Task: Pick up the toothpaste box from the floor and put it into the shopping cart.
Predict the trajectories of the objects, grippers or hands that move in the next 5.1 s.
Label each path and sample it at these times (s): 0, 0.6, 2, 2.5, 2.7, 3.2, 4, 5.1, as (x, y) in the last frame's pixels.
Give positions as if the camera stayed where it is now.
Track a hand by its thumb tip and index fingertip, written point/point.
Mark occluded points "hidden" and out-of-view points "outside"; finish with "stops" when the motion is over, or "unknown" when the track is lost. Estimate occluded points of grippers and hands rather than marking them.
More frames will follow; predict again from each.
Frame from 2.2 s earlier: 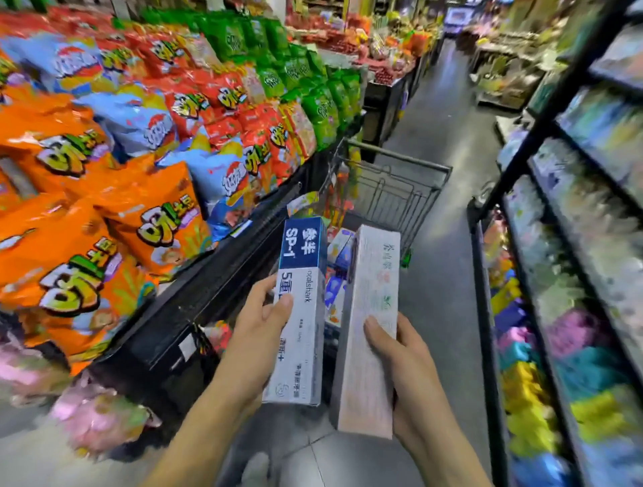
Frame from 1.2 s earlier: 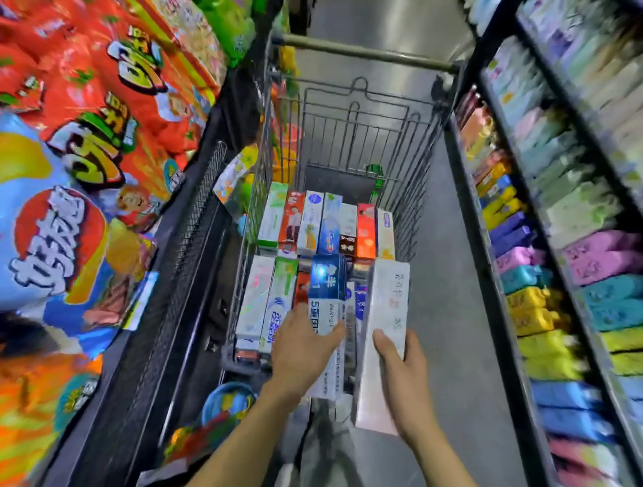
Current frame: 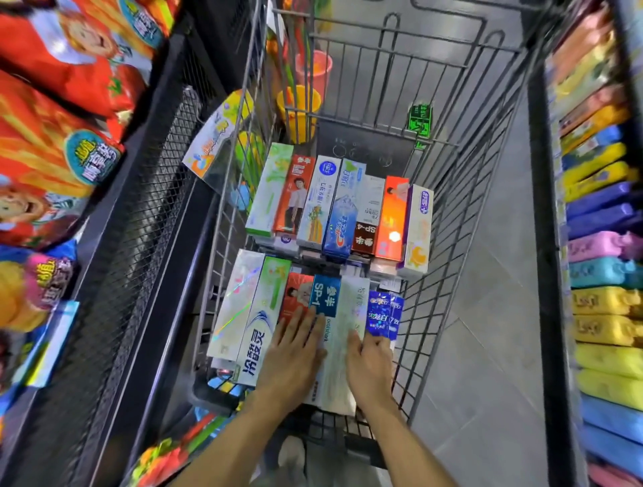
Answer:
blue and white SP-1 toothpaste box: (321, 336) (315, 356) hidden hidden hidden hidden hidden hidden
silver holographic toothpaste box: (344, 344) (346, 359) hidden hidden hidden hidden hidden hidden
left hand: (323, 347)/(317, 315) (330, 365)/(322, 330) unknown
right hand: (352, 330)/(351, 329) (355, 372)/(385, 338) unknown

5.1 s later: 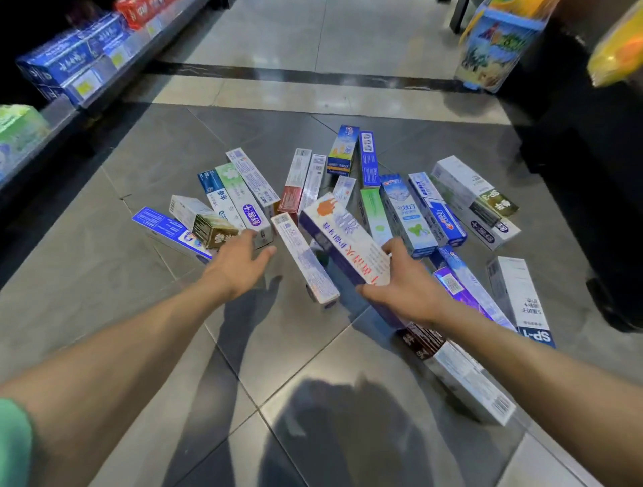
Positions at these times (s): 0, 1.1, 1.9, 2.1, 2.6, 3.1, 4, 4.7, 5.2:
white toothpaste box with orange ox and pagoda: (304, 258) (281, 265) hidden hidden hidden hidden hidden hidden hidden
left hand: (273, 246)/(255, 236) (282, 285)/(294, 280) unknown
right hand: (358, 288)/(380, 260) (330, 282)/(364, 266) unknown

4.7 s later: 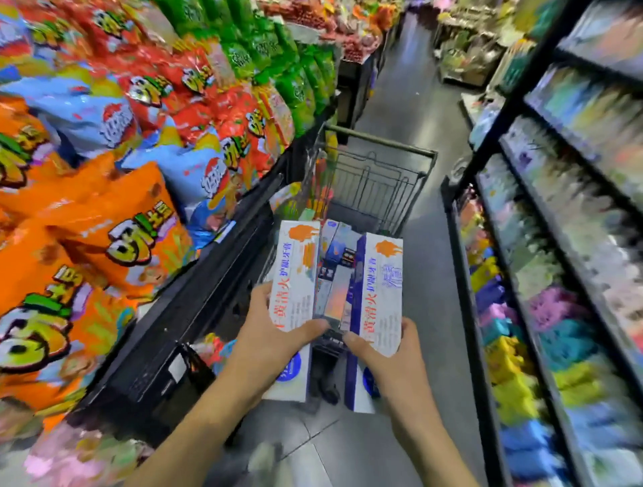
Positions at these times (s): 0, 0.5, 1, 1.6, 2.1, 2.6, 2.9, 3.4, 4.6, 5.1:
white toothpaste box with orange ox and blue lettering: (376, 321) (386, 308) (369, 302) (353, 319) (352, 315) stops
white toothpaste box with orange ox and pagoda: (292, 309) (328, 263) (331, 267) (320, 275) (317, 274) (337, 260) (348, 252) (354, 243) (353, 236) (353, 236)
left hand: (328, 329)/(291, 291) (346, 269)/(332, 249) (341, 272)/(332, 257) (330, 278)/(321, 265) (326, 277)/(319, 266) (344, 268)/(341, 256) (356, 257)/(350, 249) (364, 242)/(351, 243) (362, 238)/(355, 232) (455, 265)/(457, 255)
right hand: (341, 340)/(376, 315) (360, 290)/(379, 284) (359, 284)/(374, 279) (343, 297)/(364, 288) (352, 285)/(359, 278) (377, 250)/(396, 238) (375, 248)/(395, 238) (374, 252)/(393, 241) (376, 240)/(392, 233) (478, 275)/(522, 289)

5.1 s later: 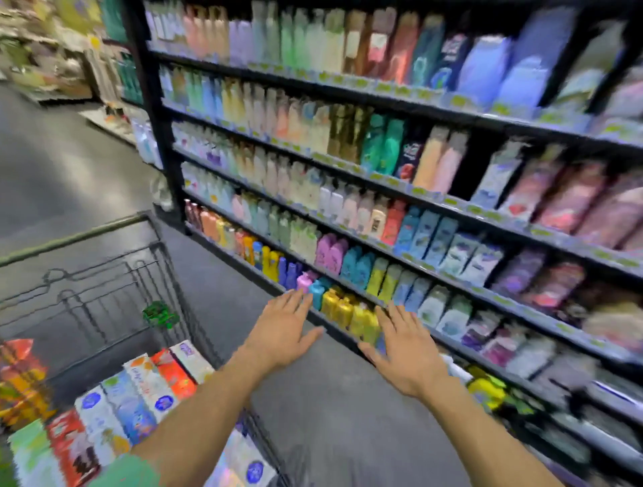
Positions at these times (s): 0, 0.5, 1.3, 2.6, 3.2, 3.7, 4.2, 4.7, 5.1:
left hand: (318, 332)/(300, 312) outside unknown
right hand: (365, 339)/(378, 302) outside unknown

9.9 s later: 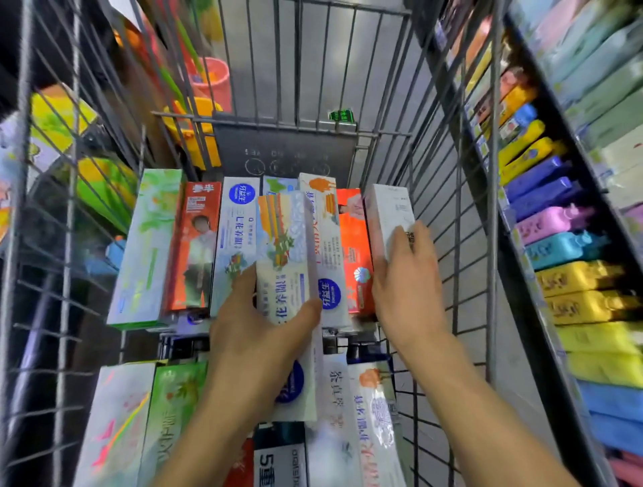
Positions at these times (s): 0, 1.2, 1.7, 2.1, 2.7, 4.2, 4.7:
white and blue toothpaste box with floral picture: (288, 306) (368, 244) (365, 240) (362, 235) (364, 235) hidden hidden
white and gold toothpaste box: (392, 246) (423, 253) (423, 253) (423, 253) (423, 253) hidden hidden
left hand: (316, 301)/(293, 272) (390, 239)/(336, 197) (388, 231)/(339, 208) (387, 234)/(340, 201) (391, 237)/(347, 201) unknown
right hand: (379, 261)/(395, 232) (420, 249)/(471, 187) (422, 253)/(463, 189) (425, 253)/(460, 190) (425, 247)/(463, 188) unknown

